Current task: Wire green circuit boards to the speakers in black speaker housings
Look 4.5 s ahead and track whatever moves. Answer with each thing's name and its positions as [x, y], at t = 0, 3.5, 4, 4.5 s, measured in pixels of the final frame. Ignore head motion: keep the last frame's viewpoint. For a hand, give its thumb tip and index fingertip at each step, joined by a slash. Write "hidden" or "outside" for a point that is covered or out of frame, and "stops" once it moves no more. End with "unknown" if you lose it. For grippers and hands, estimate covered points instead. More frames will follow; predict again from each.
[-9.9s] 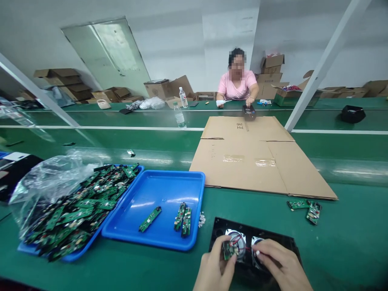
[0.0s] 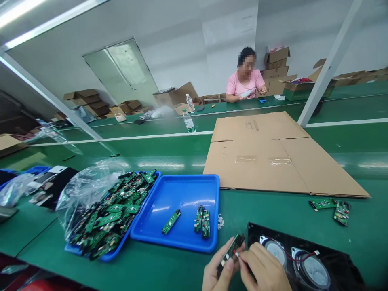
green circuit board: [232, 250] [272, 265] [269, 264] [272, 260]
right hand: [247, 255]/[241, 265] [288, 264]/[275, 257] [305, 261]/[288, 252] [305, 270]/[296, 272]

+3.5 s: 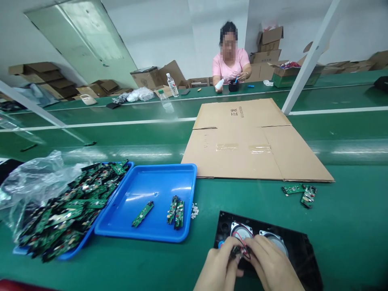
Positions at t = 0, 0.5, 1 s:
right hand: [253, 250]/[241, 244] [269, 244]/[255, 237] [264, 258]/[256, 260]

